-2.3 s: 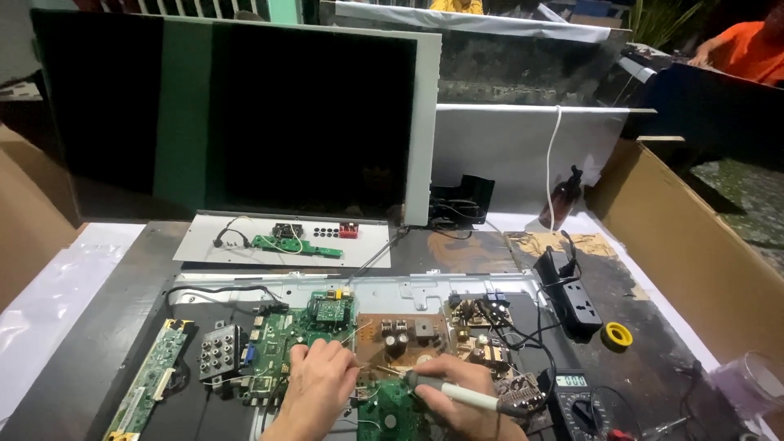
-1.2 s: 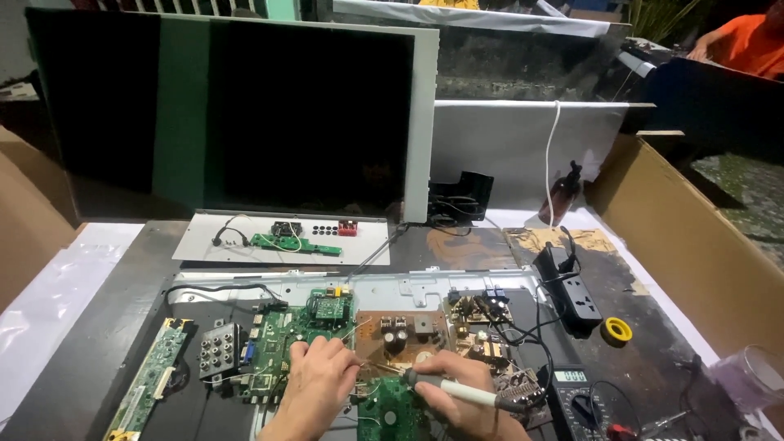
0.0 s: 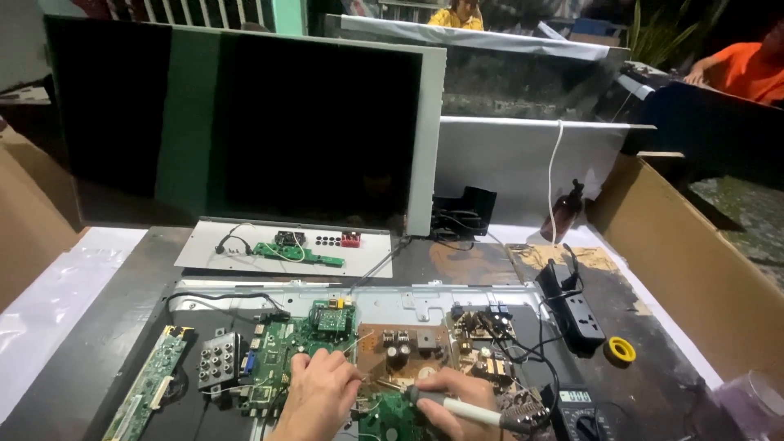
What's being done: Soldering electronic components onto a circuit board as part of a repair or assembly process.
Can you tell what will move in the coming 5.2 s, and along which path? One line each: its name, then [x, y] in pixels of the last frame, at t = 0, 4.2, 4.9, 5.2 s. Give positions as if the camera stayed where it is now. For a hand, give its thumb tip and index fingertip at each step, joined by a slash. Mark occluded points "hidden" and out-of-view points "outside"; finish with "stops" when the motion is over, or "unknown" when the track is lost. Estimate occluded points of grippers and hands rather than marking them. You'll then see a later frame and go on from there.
thin white wire: [350, 347] [328, 361] [346, 349] [346, 350]
left hand: [360, 382]/[358, 381] [318, 389]/[309, 409] [361, 395]/[355, 383] [363, 396]/[355, 389]

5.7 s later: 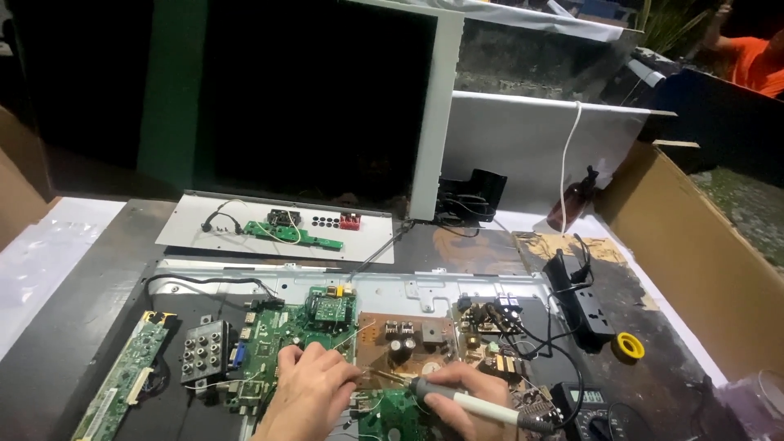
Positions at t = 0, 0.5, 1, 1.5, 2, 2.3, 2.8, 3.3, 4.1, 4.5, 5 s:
soldering iron with white and grey handle: [463, 399] [464, 401] [466, 398] [468, 300] [461, 301] [457, 297] stops
thin white wire: [344, 342] [343, 339] [343, 339] [353, 371] [352, 379] stops
left hand: [355, 387]/[362, 376] [355, 385]/[363, 376] [350, 380]/[364, 371] [371, 337]/[361, 338] [359, 331]/[354, 333] stops
right hand: [431, 395]/[425, 381] [432, 395]/[427, 387] [434, 394]/[428, 383] [441, 302]/[440, 305] [439, 297]/[434, 308] [436, 295]/[429, 307] [436, 292]/[429, 304] [427, 297]/[423, 306] stops

